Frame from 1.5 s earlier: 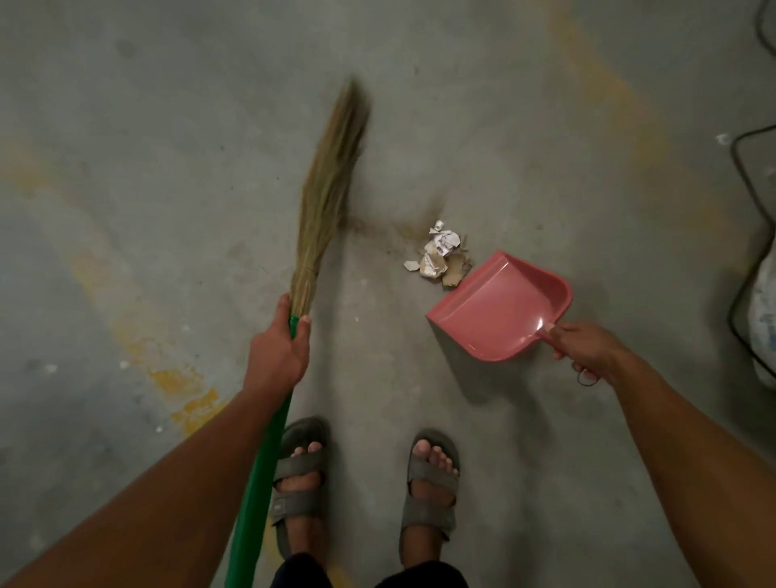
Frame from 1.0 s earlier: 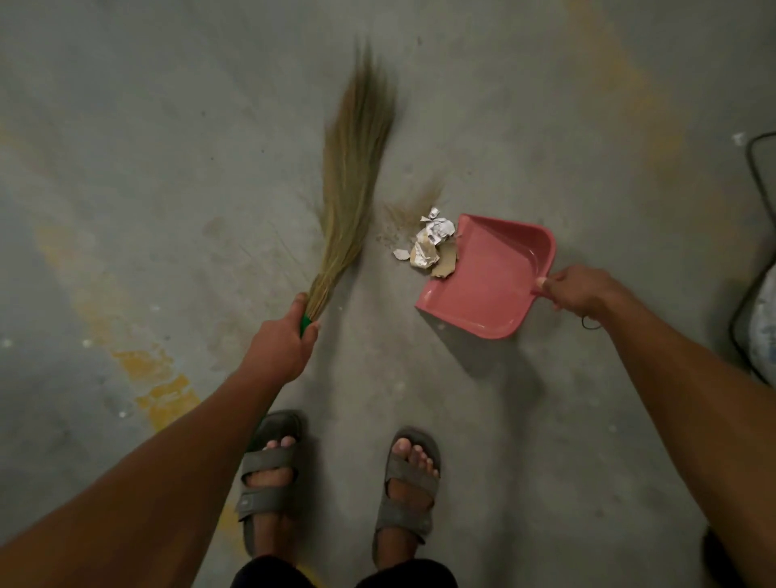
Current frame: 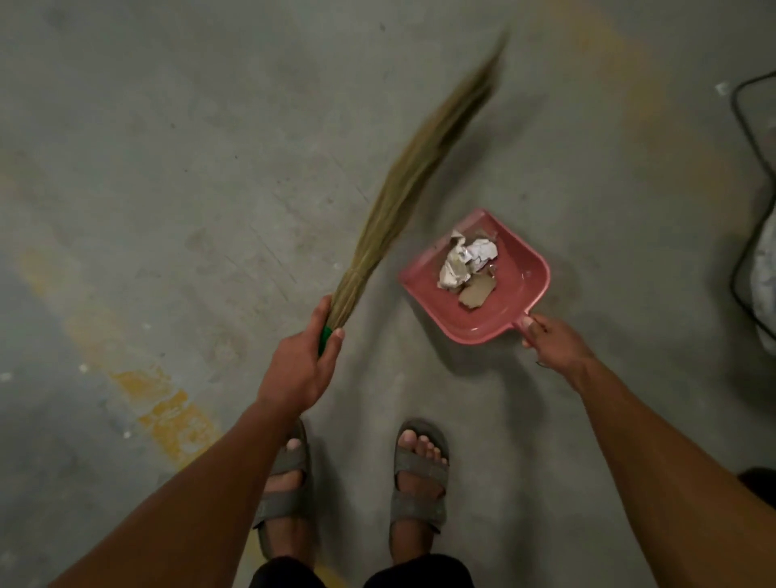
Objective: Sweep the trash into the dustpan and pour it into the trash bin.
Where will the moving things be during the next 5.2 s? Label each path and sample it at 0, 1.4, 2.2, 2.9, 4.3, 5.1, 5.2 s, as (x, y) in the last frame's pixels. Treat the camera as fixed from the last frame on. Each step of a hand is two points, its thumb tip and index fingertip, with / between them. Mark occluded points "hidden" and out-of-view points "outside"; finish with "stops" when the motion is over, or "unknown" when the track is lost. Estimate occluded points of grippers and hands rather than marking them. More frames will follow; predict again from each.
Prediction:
grass broom with green handle: (343, 303) (381, 290) (432, 282) (477, 363) (762, 525) outside outside
red plastic dustpan: (479, 279) (529, 317) (555, 350) (590, 346) outside outside outside
pile of paper and cardboard scraps: (469, 269) (517, 308) (546, 342) (579, 326) outside outside outside
left hand: (339, 329)/(324, 290) (375, 315)/(364, 282) (424, 303)/(416, 267) (456, 387)/(464, 346) (761, 549)/(733, 509) outside/(756, 521) outside/(759, 522)
right hand: (525, 318)/(515, 326) (573, 355)/(562, 369) (594, 400)/(580, 407) (605, 387)/(586, 392) outside outside outside

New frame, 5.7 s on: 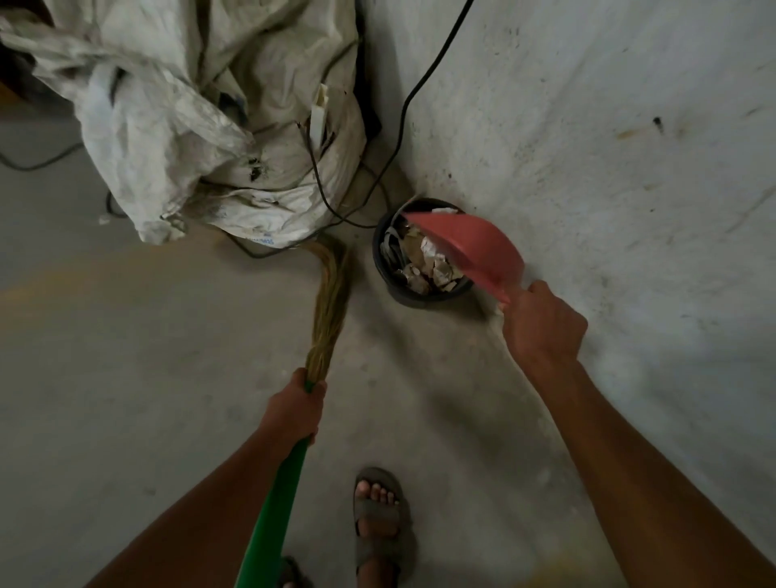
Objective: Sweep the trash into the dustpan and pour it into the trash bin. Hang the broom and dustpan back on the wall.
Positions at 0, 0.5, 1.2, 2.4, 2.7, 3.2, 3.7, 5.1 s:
grass broom with green handle: (315, 370) (305, 368) (406, 479) hidden hidden hidden hidden hidden
red plastic dustpan: (475, 251) (491, 312) outside hidden hidden hidden hidden hidden
left hand: (319, 381)/(312, 380) (303, 403)/(296, 406) (473, 584)/(467, 547) unknown
right hand: (509, 302)/(521, 297) (516, 348)/(529, 344) outside unknown

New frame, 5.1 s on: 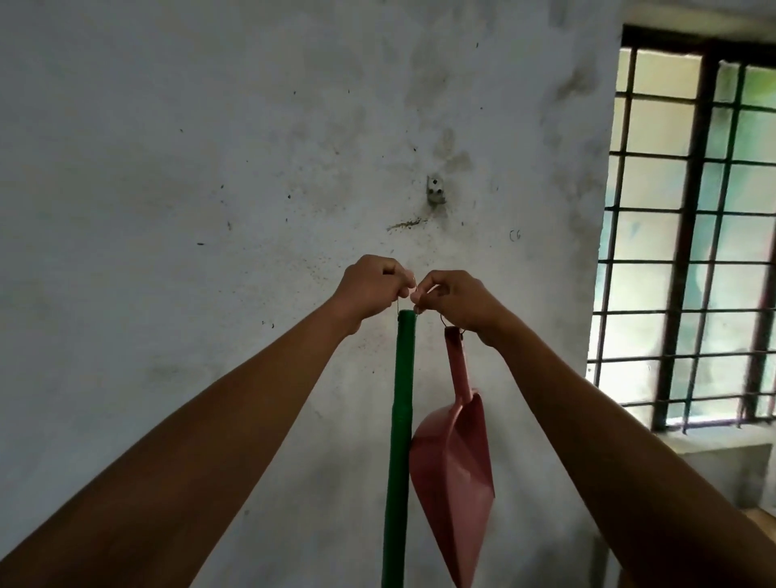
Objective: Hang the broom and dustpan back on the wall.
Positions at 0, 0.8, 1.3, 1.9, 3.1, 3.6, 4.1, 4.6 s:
grass broom with green handle: (396, 497) (456, 384) (433, 355) (452, 366) (459, 390) stops
red plastic dustpan: (455, 473) (491, 349) (471, 332) (478, 337) (477, 335) (459, 331) (449, 316) (447, 321)
left hand: (405, 277)/(413, 286) (437, 209)/(441, 211) (430, 199)/(435, 197) (431, 188)/(438, 191) (480, 207)/(471, 229) (457, 204)/(451, 227) (442, 198)/(443, 217) (442, 207)/(443, 227)
right hand: (415, 297)/(416, 300) (454, 217)/(456, 221) (452, 205)/(448, 206) (466, 205)/(461, 210) (475, 197)/(452, 186) (458, 200)/(443, 195) (453, 196)/(448, 186) (452, 197)/(443, 193)

